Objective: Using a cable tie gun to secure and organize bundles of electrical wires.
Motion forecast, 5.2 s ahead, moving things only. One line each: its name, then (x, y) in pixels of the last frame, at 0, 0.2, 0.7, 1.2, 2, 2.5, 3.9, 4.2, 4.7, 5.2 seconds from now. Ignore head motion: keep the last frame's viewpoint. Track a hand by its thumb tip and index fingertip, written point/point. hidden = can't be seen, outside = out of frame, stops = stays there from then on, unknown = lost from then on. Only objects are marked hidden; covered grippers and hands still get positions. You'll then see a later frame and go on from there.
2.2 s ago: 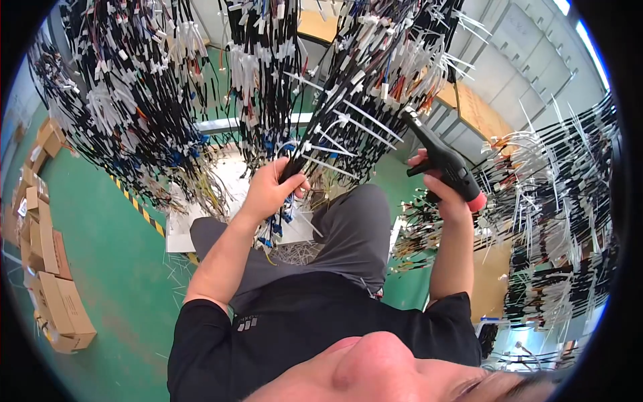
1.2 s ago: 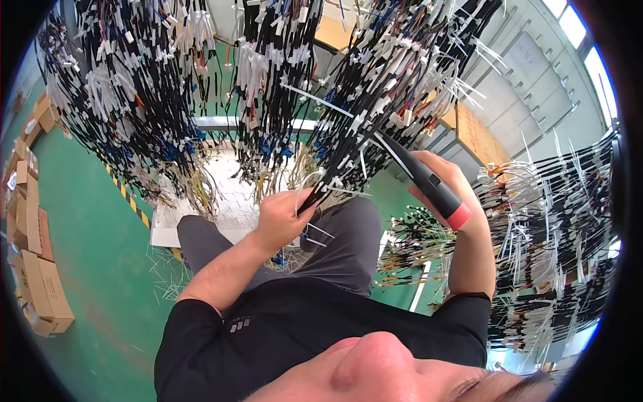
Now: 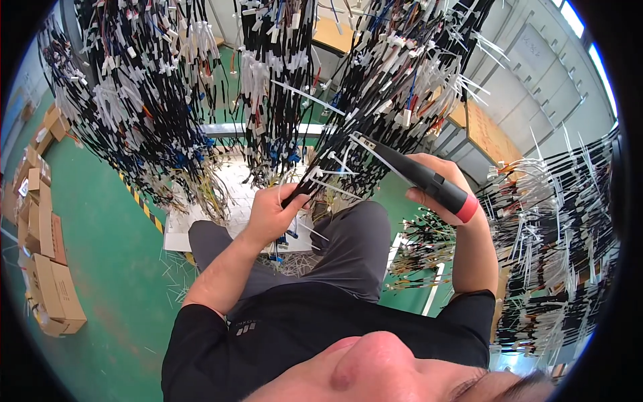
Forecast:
black cable tie gun with red cap: (422, 178) (424, 174) (415, 190) (411, 192) (396, 195) (366, 217) (414, 190) (406, 194) (392, 202) (403, 200)
left hand: (305, 197)/(307, 197) (304, 197)/(304, 194) (309, 204)/(305, 191) (311, 197)/(305, 195) (307, 195)/(294, 192) (321, 200)/(301, 190) (305, 195)/(298, 189) (309, 197)/(299, 194) (310, 198)/(301, 193) (316, 204)/(309, 197)
right hand: (404, 194)/(401, 163) (406, 195)/(401, 163) (396, 197)/(400, 178) (390, 203)/(392, 178) (404, 190)/(403, 167) (379, 210)/(370, 190) (399, 207)/(400, 174) (393, 207)/(395, 177) stops

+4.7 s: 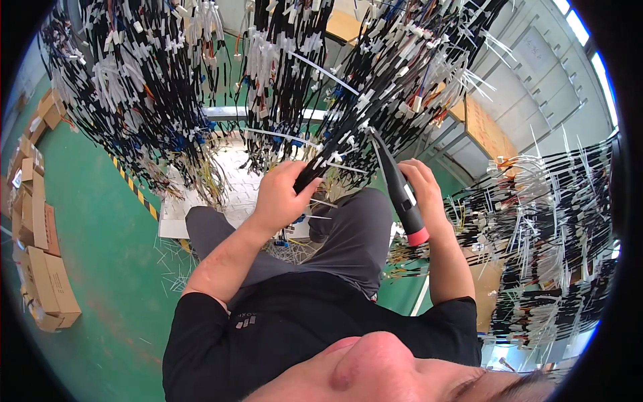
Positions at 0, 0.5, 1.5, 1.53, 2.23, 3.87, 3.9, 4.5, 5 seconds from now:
black cable tie gun with red cap: (399, 189) (410, 187) (396, 192) (396, 192) (388, 200) (402, 189) (402, 189) (398, 196) (392, 198)
black wire bundle with white ties: (340, 137) (345, 141) (334, 136) (333, 136) (332, 129) (352, 131) (352, 131) (354, 126) (358, 127)
left hand: (318, 182)/(309, 177) (323, 188)/(316, 181) (313, 189)/(310, 184) (310, 187)/(307, 182) (310, 170)/(311, 174) (313, 176)/(320, 196) (313, 177)/(320, 196) (318, 178)/(318, 157) (322, 182)/(322, 150)
right hand: (399, 191)/(399, 168) (399, 191)/(403, 165) (397, 187)/(402, 179) (397, 187)/(401, 178) (370, 204)/(381, 176) (384, 205)/(383, 177) (383, 205)/(383, 178) (381, 205)/(384, 173) (376, 205)/(384, 194)

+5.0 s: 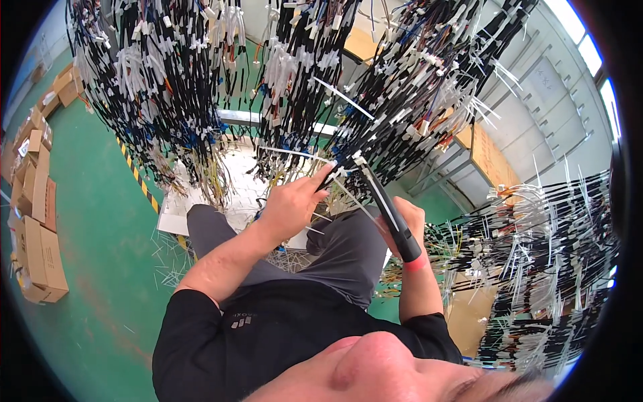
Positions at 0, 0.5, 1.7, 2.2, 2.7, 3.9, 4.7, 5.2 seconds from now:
black cable tie gun with red cap: (391, 215) (371, 220) (387, 226) (394, 224) (381, 235) (374, 215) (381, 217) (379, 219)
black wire bundle with white ties: (365, 144) (349, 144) (357, 146) (364, 145) (362, 143) stops
left hand: (325, 194)/(328, 163) (331, 203)/(325, 187) (321, 187)/(327, 170) (320, 189)/(325, 163) (322, 190)/(326, 161) (320, 180)/(321, 191) (323, 189)/(328, 166) (324, 190)/(327, 169)
right hand: (374, 221)/(384, 211) (377, 218)/(379, 197) (371, 244)/(378, 211) (374, 244)/(382, 208) (367, 236)/(377, 223) (382, 209)/(376, 184) (380, 218)/(382, 196) (384, 216)/(385, 198)

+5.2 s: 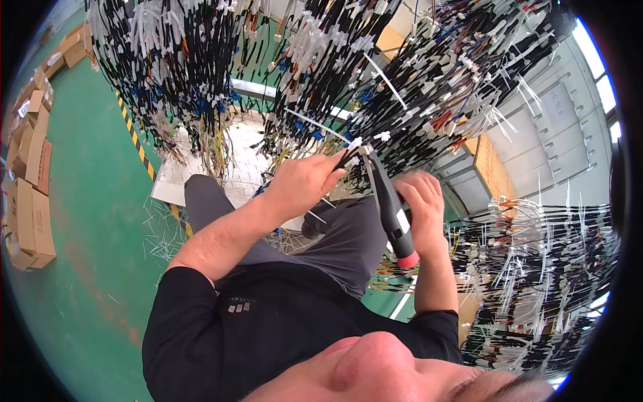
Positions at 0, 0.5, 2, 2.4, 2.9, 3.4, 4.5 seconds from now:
black cable tie gun with red cap: (391, 211) (377, 206) (409, 222) (394, 226) (382, 216) (395, 226) (400, 216)
black wire bundle with white ties: (388, 129) (384, 128) (385, 137) (386, 140) (375, 133) (387, 150) (375, 139)
left hand: (339, 174)/(345, 153) (362, 193)/(347, 164) (329, 175)/(364, 150) (334, 176)/(367, 155) (342, 187)/(341, 141) (343, 191)/(361, 188) (343, 153)/(355, 129)
right hand: (396, 208)/(401, 191) (386, 206)/(390, 191) (391, 229)/(397, 201) (384, 228)/(395, 205) (386, 215)/(391, 195) (380, 220)/(400, 204) (380, 228)/(392, 197)

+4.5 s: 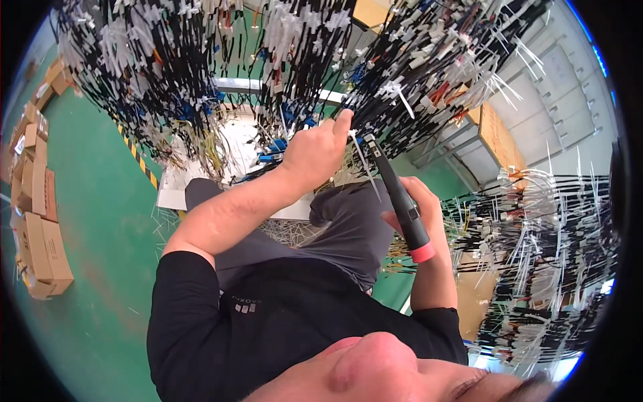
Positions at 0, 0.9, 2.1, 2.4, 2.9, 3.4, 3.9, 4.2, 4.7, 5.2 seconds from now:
black cable tie gun with red cap: (402, 201) (388, 200) (447, 209) (464, 204) (456, 170) (443, 175) (408, 181) (387, 152) (351, 137) (326, 207)
black wire bundle with white ties: (368, 121) (370, 112) (385, 132) (395, 128) (379, 102) (381, 100) (364, 122) (363, 120) (342, 109) (328, 121)
left hand: (335, 139)/(344, 113) (331, 140)/(347, 107) (379, 103)/(425, 135) (405, 130)/(406, 140) (379, 111)/(372, 95) (373, 109)/(373, 94) (367, 132)/(375, 109) (325, 140)/(335, 125) (319, 190)/(303, 154) (264, 181)/(280, 181)
right hand: (382, 216)/(391, 182) (375, 201)/(388, 197) (418, 207)/(435, 188) (435, 204)/(449, 178) (436, 182)/(444, 152) (417, 179)/(426, 162) (387, 184)/(393, 154) (367, 176)/(361, 125) (320, 157)/(336, 107) (339, 202)/(335, 188)

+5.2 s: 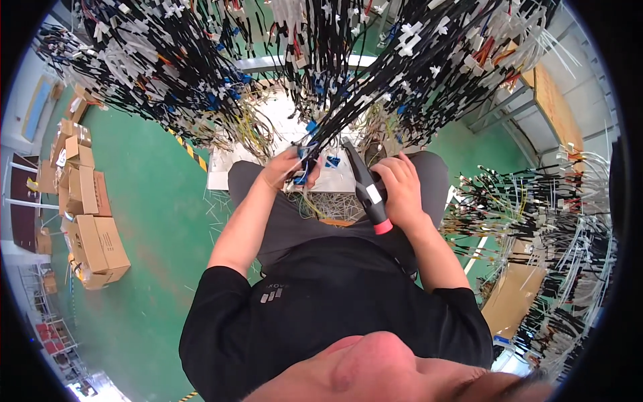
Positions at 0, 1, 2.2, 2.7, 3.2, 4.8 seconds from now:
black cable tie gun with red cap: (367, 189) (414, 215) (414, 172) (422, 171) (408, 152) (442, 177)
black wire bundle with white ties: (364, 92) (360, 115) (358, 94) (349, 94) (367, 102) (363, 93)
left hand: (298, 165)/(318, 161) (290, 169)/(311, 169) (300, 180)/(316, 160) (293, 160)/(304, 155) (311, 170)/(314, 156) (294, 157)/(304, 149)
right hand: (381, 183)/(376, 169) (392, 227)/(394, 201) (395, 200)/(388, 169) (395, 184)/(398, 155) (379, 169)/(379, 134) (409, 200)/(416, 163)

